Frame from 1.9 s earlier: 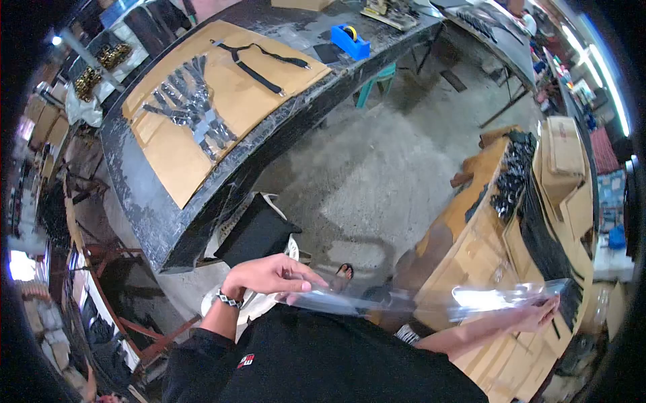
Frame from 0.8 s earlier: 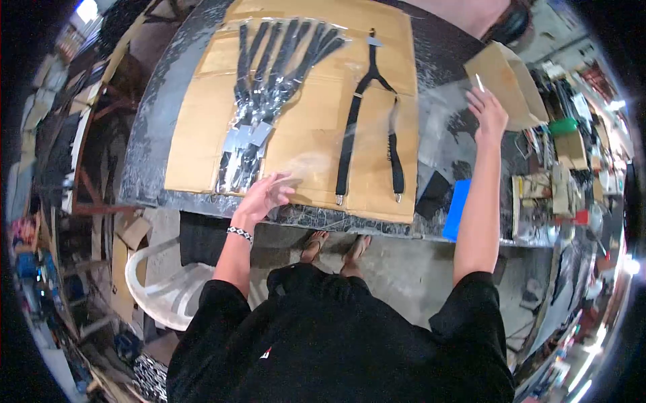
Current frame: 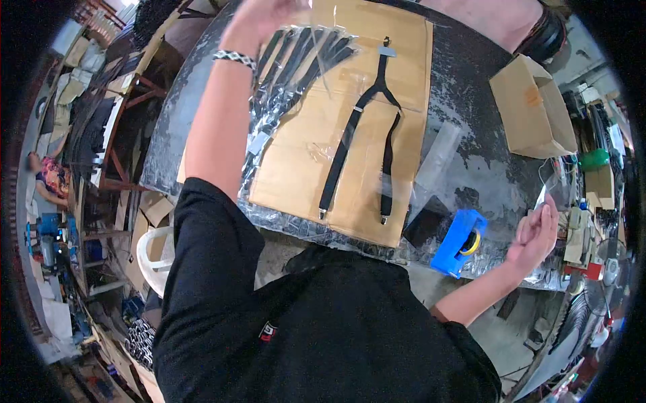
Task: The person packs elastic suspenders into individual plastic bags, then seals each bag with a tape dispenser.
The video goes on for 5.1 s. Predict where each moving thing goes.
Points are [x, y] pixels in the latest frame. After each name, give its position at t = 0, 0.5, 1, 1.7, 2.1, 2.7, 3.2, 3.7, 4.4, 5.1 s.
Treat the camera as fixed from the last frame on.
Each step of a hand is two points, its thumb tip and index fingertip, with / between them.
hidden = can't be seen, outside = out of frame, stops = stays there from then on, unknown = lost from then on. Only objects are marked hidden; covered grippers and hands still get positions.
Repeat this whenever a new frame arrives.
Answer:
black Y-shaped suspenders: [380, 87] [380, 87] [380, 87] [380, 87] [380, 87] [385, 125] stops
long clear plastic sleeve: [485, 196] [603, 288] [415, 227] [387, 242] [409, 249] [398, 245] [392, 238] [392, 234] [394, 230] [389, 218]
long clear plastic sleeve: [325, 65] [288, 111] [310, 94] hidden hidden hidden hidden hidden hidden hidden
left hand: outside [275, 142]/[286, 145] [319, 162]/[312, 142] [381, 213]/[366, 220] [392, 197]/[377, 208] [390, 185]/[387, 181] [397, 171]/[394, 161] [395, 178]/[394, 166] [396, 181]/[393, 174] [392, 150]/[398, 154]
right hand: [549, 209]/[547, 194] [586, 299]/[589, 280] [395, 214]/[391, 219] [388, 225]/[387, 226] [414, 230]/[412, 236] [406, 226]/[407, 228] [397, 216]/[400, 218] [396, 209]/[398, 210] [399, 195]/[397, 196] [391, 187]/[389, 190]

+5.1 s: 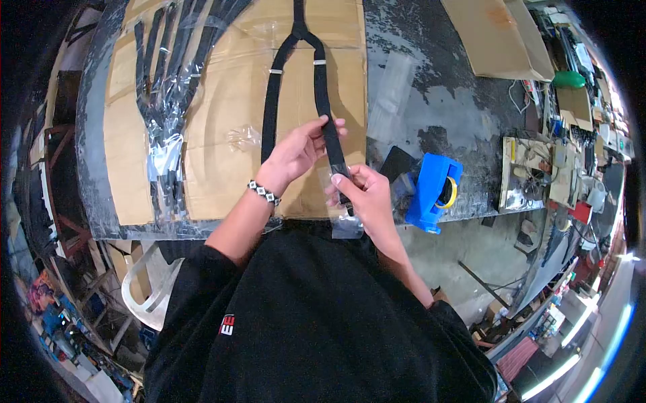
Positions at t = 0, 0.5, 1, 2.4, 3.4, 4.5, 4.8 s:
black Y-shaped suspenders: [320, 73] [318, 69] [314, 60] [306, 65] [261, 12] hidden hidden
long clear plastic sleeve: [345, 217] [333, 195] [339, 182] [338, 163] [311, 133] [307, 184] [305, 221]
left hand: [328, 120]/[338, 120] [314, 87]/[323, 88] [311, 74]/[313, 69] [273, 59]/[273, 72] outside unknown
right hand: [337, 175]/[336, 178] [325, 154]/[324, 158] [322, 138]/[321, 142] [324, 104]/[321, 106] [292, 57]/[299, 61] unknown

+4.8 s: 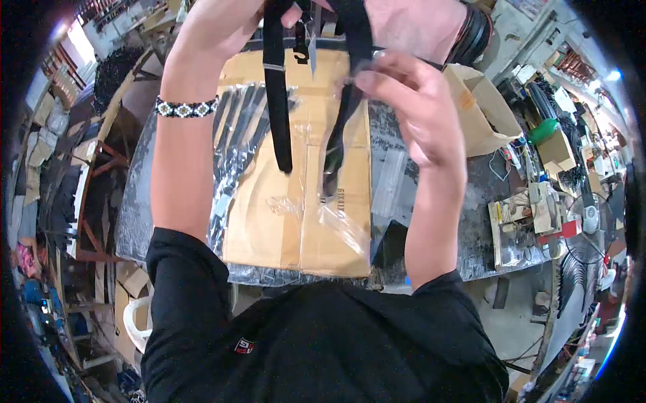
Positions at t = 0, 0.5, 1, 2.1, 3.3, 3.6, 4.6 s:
black Y-shaped suspenders: [355, 40] outside [321, 25] [330, 119] [339, 123] stops
long clear plastic sleeve: [331, 176] [357, 101] [346, 128] [340, 184] [343, 193] stops
long clear plastic sleeve: hidden hidden hidden hidden [274, 222] [273, 229] [290, 213]
left hand: outside outside outside [304, 103]/[291, 90] [278, 226]/[288, 226] [283, 254]/[287, 262] [302, 226]/[299, 229]
right hand: [362, 83]/[357, 69] outside outside [341, 202]/[343, 207] [344, 229]/[340, 223] [367, 211]/[365, 207] [313, 223]/[316, 225]

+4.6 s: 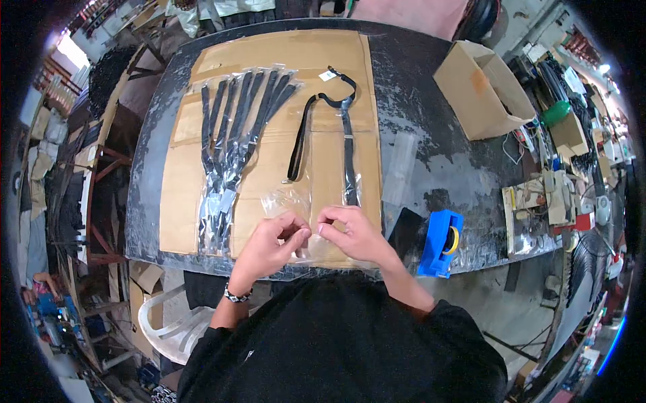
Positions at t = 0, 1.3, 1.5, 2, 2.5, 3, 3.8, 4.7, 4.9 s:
long clear plastic sleeve: [293, 217] [317, 211] [311, 211] [302, 209] [291, 215] [297, 218] [294, 215] [319, 219] [320, 217]
left hand: [307, 230]/[304, 232] [303, 229]/[294, 241] [305, 231]/[300, 236] [310, 236]/[302, 244] [306, 236]/[299, 247] [307, 231]/[304, 238] [311, 234]/[309, 236] [323, 243]/[319, 232] [318, 244]/[318, 221]
right hand: [318, 226]/[322, 227] [318, 237]/[319, 240] [319, 238]/[317, 239] [319, 239]/[319, 239] [315, 241]/[317, 242] [315, 229]/[316, 235] [320, 226]/[320, 230] [331, 235]/[326, 220] [332, 238]/[328, 231]

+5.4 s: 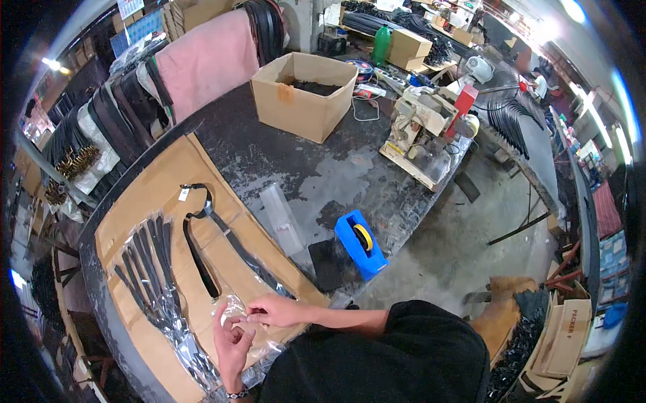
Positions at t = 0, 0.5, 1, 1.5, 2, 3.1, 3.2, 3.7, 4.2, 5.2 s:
black Y-shaped suspenders: [208, 212] [208, 212] [208, 212] [208, 212] [186, 229] [188, 245] [188, 247] [188, 251] [190, 255] [192, 259]
long clear plastic sleeve: [242, 317] [241, 319] [236, 327] [250, 335] [257, 331] stops
left hand: [253, 334]/[226, 304] [250, 330]/[245, 330] [245, 324]/[241, 325] [211, 291]/[204, 294] [215, 288]/[214, 288] [218, 294]/[215, 292] [218, 294]/[215, 292] [220, 298]/[215, 297] [220, 300]/[216, 299] [225, 304]/[220, 307]
right hand: [250, 321]/[252, 317] [247, 317]/[249, 314] [245, 307]/[237, 296] [246, 302]/[248, 305] [249, 308]/[252, 309] [245, 312]/[246, 311] [246, 313]/[247, 312] [246, 316]/[247, 313] stops

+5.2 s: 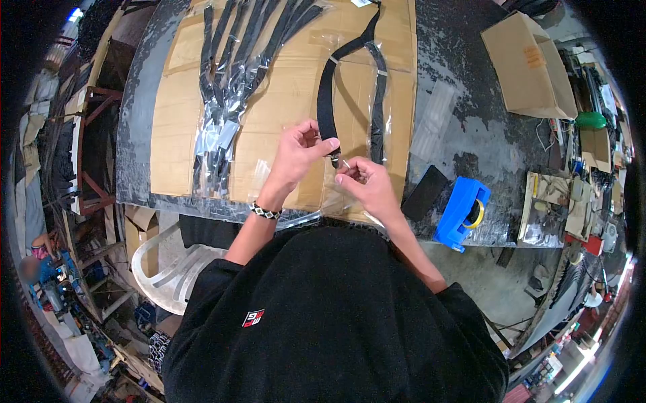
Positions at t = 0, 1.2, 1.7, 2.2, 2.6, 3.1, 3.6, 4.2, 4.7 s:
black Y-shaped suspenders: [333, 60] [325, 56] [320, 58] [332, 67] [318, 74] [313, 82] [322, 81] [308, 80] [298, 66]
long clear plastic sleeve: [335, 204] [311, 188] [304, 190] [301, 198] [296, 194] [294, 186] [292, 175] [274, 180] [281, 165]
left hand: [336, 141]/[324, 138] [303, 151]/[309, 153] [297, 149]/[303, 152] [303, 150]/[307, 154] [306, 144]/[311, 148] [309, 151]/[314, 157] [303, 136]/[309, 142] [297, 123]/[303, 130] [296, 89]/[302, 93]
right hand: [339, 176]/[341, 175] [311, 141]/[321, 162] [300, 115]/[298, 117] [315, 113]/[313, 119] [312, 109]/[311, 114] [312, 99]/[312, 103] [321, 96]/[325, 94] [303, 101]/[304, 96] [300, 71]/[301, 78]

